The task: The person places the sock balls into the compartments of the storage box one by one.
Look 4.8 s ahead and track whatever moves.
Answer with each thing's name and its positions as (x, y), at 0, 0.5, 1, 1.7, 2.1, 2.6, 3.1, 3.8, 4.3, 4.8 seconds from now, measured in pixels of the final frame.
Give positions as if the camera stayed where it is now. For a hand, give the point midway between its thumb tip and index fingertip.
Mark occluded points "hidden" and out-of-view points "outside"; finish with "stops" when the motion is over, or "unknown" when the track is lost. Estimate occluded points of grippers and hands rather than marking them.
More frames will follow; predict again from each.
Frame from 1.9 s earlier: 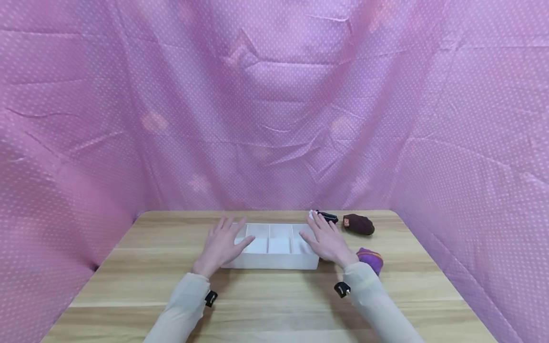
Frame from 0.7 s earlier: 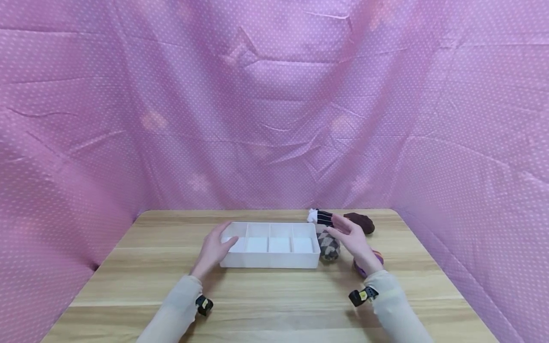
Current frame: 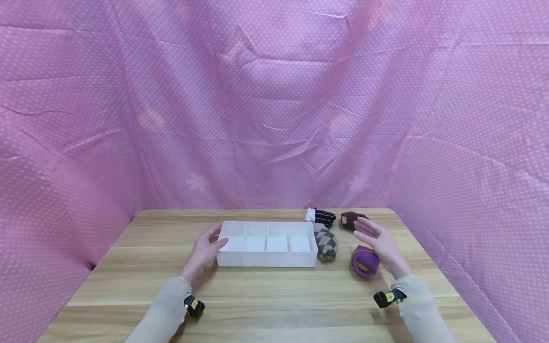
purple sock ball with orange stripe: (365, 261) (365, 261) (365, 261) (367, 261) (367, 261) (365, 256) (358, 249) (348, 241) (343, 235) (331, 230)
right hand: (352, 225) (362, 239) (364, 250) (362, 254) (361, 255) (359, 249) (352, 244) (341, 234) (335, 228) (325, 224)

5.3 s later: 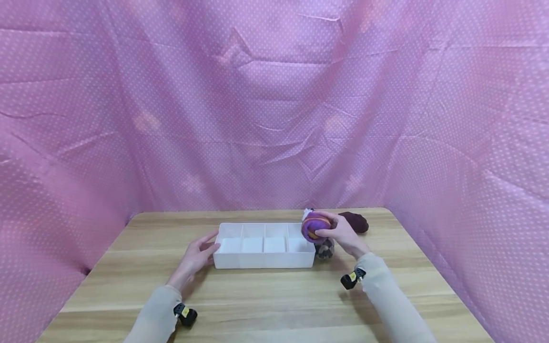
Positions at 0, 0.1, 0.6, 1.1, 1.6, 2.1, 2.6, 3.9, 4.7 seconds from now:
purple sock ball with orange stripe: (317, 228) (315, 228) (308, 227) (302, 231) (302, 232) (301, 237) stops
right hand: (309, 222) (308, 222) (301, 221) (296, 227) (295, 229) (293, 234) (292, 235) (294, 229) (309, 223)

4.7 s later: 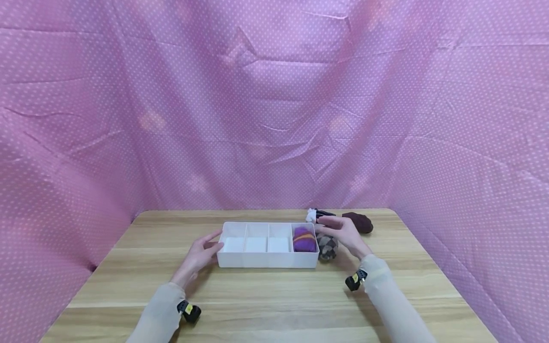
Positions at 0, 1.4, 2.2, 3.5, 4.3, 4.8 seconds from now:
gray-brown argyle sock ball: (327, 245) (327, 244) (327, 243) (328, 238) (329, 227) (324, 224)
right hand: (315, 224) (321, 241) (322, 243) (326, 238) (327, 227) (322, 224)

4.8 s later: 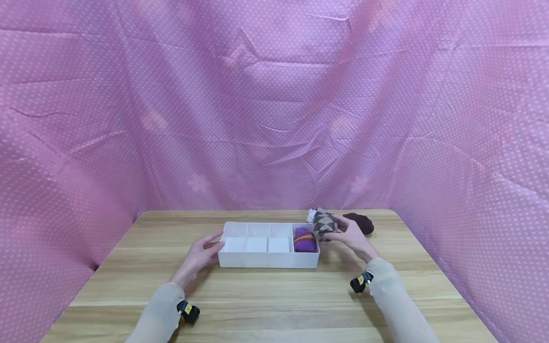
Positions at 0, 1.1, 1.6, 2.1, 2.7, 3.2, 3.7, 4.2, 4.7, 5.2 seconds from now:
gray-brown argyle sock ball: (325, 225) (306, 223) (298, 225) (290, 227) (283, 230) (283, 232) (282, 235) stops
right hand: (323, 225) (303, 222) (294, 225) (286, 226) (280, 229) (279, 231) (278, 234) (277, 233) (278, 237) (280, 231)

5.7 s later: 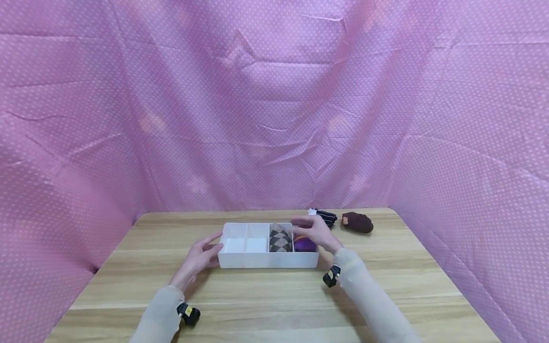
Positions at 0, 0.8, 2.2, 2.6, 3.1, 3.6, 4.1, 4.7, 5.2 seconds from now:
dark brown sock ball: (358, 222) (358, 222) (358, 222) (358, 222) (354, 223) (353, 224) (355, 225) (351, 232) (352, 233)
right hand: (288, 225) (301, 221) (343, 208) (352, 207) (351, 215) (351, 217) (351, 220) (344, 225) (345, 223)

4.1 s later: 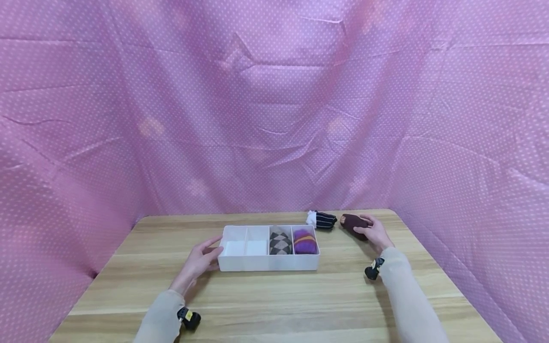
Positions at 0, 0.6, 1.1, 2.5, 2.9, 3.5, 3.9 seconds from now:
dark brown sock ball: (356, 227) (352, 234) (354, 235) (337, 226) (329, 222) (321, 219) (312, 219)
right hand: (352, 221) (345, 227) (346, 225) (329, 219) (323, 215) (316, 212) (306, 212)

